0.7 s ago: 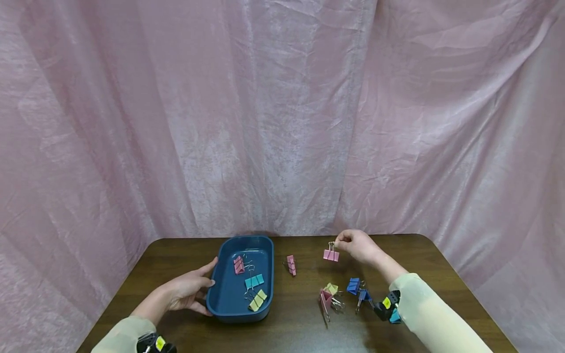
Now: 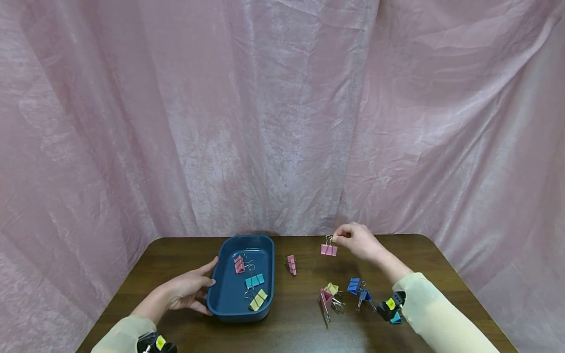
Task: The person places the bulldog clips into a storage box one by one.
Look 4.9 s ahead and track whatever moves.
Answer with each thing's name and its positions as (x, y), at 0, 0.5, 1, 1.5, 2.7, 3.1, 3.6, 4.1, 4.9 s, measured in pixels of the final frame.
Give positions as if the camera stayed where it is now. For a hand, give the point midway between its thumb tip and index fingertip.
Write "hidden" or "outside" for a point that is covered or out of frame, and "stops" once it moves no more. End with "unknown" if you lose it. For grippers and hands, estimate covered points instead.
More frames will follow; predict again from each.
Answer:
pink bulldog clip: (328, 249) (322, 245) (315, 242) (302, 243) (281, 249) (274, 245) (270, 244) (264, 245) (252, 259)
right hand: (331, 239) (324, 235) (317, 233) (304, 233) (282, 239) (276, 235) (270, 234) (265, 235) (267, 231)

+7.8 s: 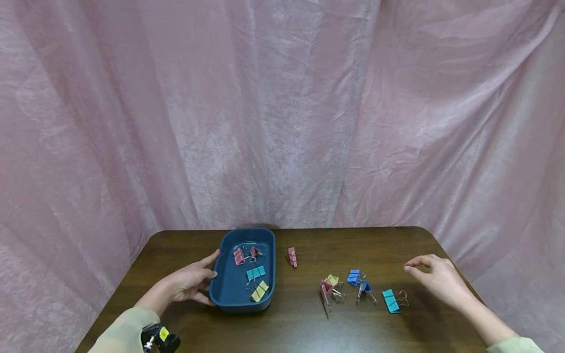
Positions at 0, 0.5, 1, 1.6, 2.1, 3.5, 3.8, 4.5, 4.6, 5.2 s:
right hand: (401, 265) (402, 275) (405, 285) (408, 289) (405, 291) (400, 294) (400, 294) (401, 292) (401, 292) (405, 286)

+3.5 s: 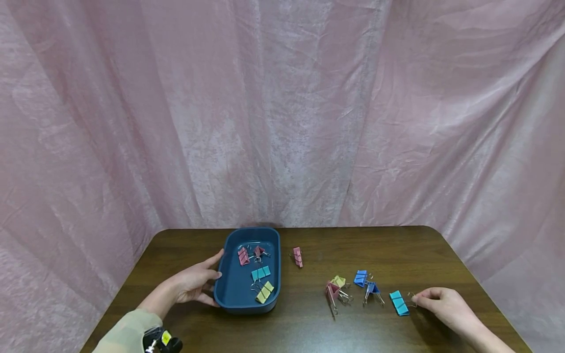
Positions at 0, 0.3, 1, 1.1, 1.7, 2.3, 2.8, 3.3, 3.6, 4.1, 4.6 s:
teal bulldog clip: (399, 303) (399, 303) (400, 303) (401, 303) (405, 297) (408, 284) (409, 275) (408, 262) (401, 256) (390, 250) (377, 248)
right hand: (409, 296) (409, 296) (410, 294) (410, 294) (414, 289) (420, 275) (421, 266) (419, 252) (412, 247) (400, 241) (387, 238)

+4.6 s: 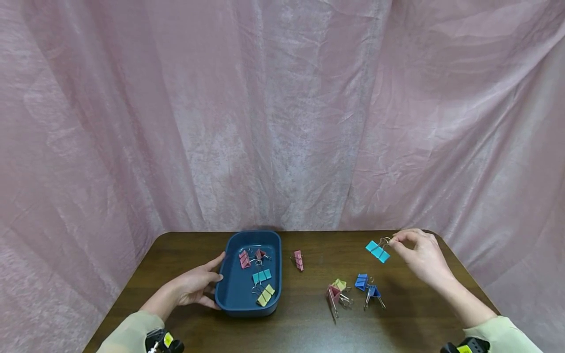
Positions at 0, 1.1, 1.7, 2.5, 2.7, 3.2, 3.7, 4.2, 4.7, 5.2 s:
teal bulldog clip: (378, 251) (352, 244) (343, 241) (326, 235) (321, 237) (309, 237) (297, 238) (281, 244) (266, 249) (257, 257)
right hand: (387, 241) (360, 235) (351, 230) (334, 226) (328, 227) (315, 226) (303, 227) (286, 233) (271, 237) (261, 245)

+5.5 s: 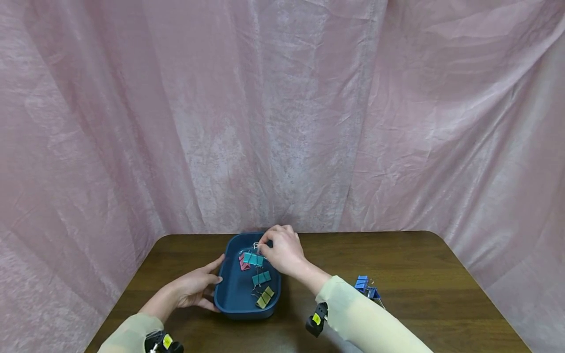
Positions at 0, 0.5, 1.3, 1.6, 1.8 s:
teal bulldog clip: (253, 259) (251, 263) (257, 285) stops
right hand: (257, 246) (253, 250) (246, 253) (250, 247) (255, 243)

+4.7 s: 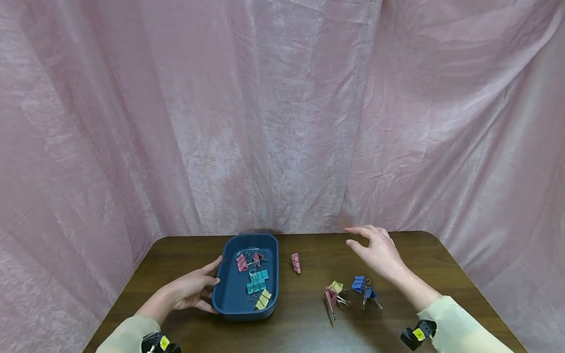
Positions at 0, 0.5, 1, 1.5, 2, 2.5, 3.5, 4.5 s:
right hand: (343, 235) (353, 239) (362, 247) (373, 259) (373, 269) (372, 277) (368, 280) (365, 278)

